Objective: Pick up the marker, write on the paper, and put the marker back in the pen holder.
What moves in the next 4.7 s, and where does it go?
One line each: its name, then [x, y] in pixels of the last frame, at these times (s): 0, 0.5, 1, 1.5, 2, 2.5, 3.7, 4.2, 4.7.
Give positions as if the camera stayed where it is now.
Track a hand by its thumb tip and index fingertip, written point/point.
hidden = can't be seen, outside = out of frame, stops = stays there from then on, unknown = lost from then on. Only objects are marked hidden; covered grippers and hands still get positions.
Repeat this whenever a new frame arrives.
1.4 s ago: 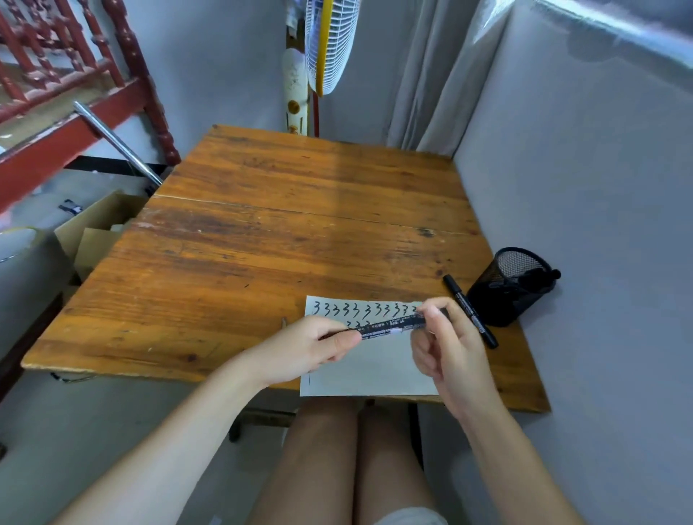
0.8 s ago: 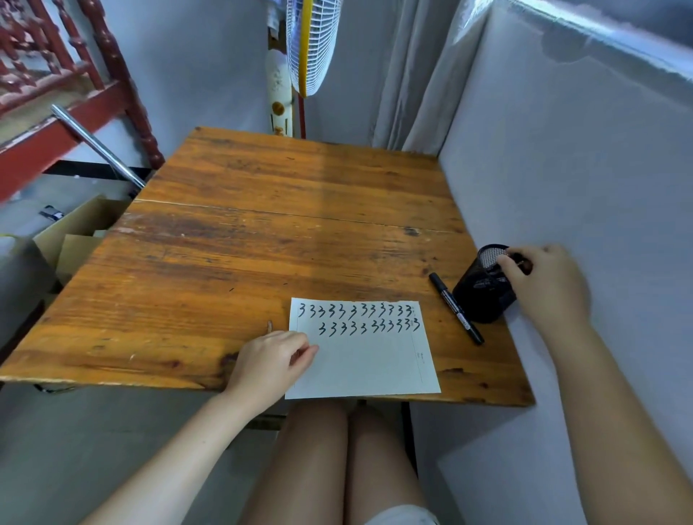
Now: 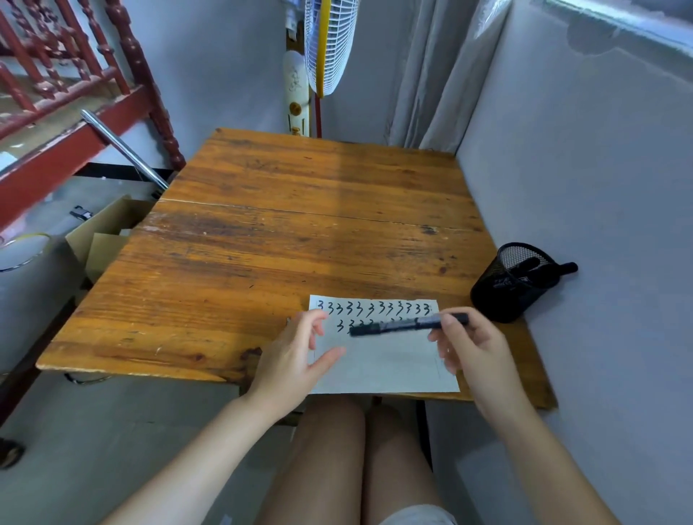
black marker: [409, 324] [380, 330] [416, 287] [369, 322] [346, 325] [348, 329] [393, 356] [566, 213] [530, 261]
black marker cap: [365, 329] [353, 352] [306, 349] [312, 355] [314, 355] [313, 355] hidden [513, 225] hidden
left hand: [341, 346]/[330, 318] [367, 349]/[353, 381] [325, 323]/[294, 358] [326, 353]/[311, 358] [327, 354]/[310, 358] [329, 354]/[312, 358] [368, 354]/[345, 376] [354, 348]/[342, 352] [348, 353]/[341, 355]
right hand: [441, 316]/[430, 321] [357, 319]/[377, 346] [391, 280]/[405, 301] [367, 310]/[358, 320] [344, 322]/[339, 323] [347, 323]/[345, 337] [373, 329]/[379, 357] [598, 197]/[590, 202] [527, 247]/[523, 248]

